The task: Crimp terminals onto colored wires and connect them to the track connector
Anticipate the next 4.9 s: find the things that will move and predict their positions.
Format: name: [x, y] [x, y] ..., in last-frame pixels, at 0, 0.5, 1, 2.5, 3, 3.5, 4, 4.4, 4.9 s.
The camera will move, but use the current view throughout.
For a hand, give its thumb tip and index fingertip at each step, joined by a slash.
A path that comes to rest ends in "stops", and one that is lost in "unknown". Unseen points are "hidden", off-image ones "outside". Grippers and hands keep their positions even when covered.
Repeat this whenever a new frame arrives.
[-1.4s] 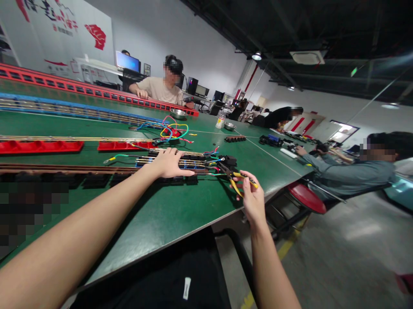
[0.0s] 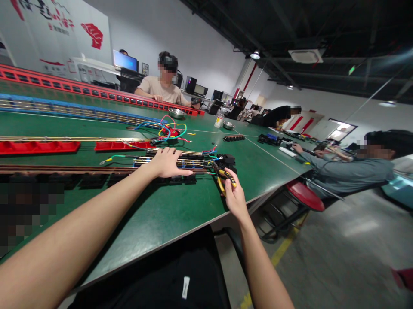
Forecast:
right hand: [226, 180]/[225, 169] [232, 175]/[225, 169] [228, 179]/[222, 169] [236, 174]/[227, 169] [242, 173]/[229, 169] [241, 174]/[229, 169] [232, 176]/[227, 168] stops

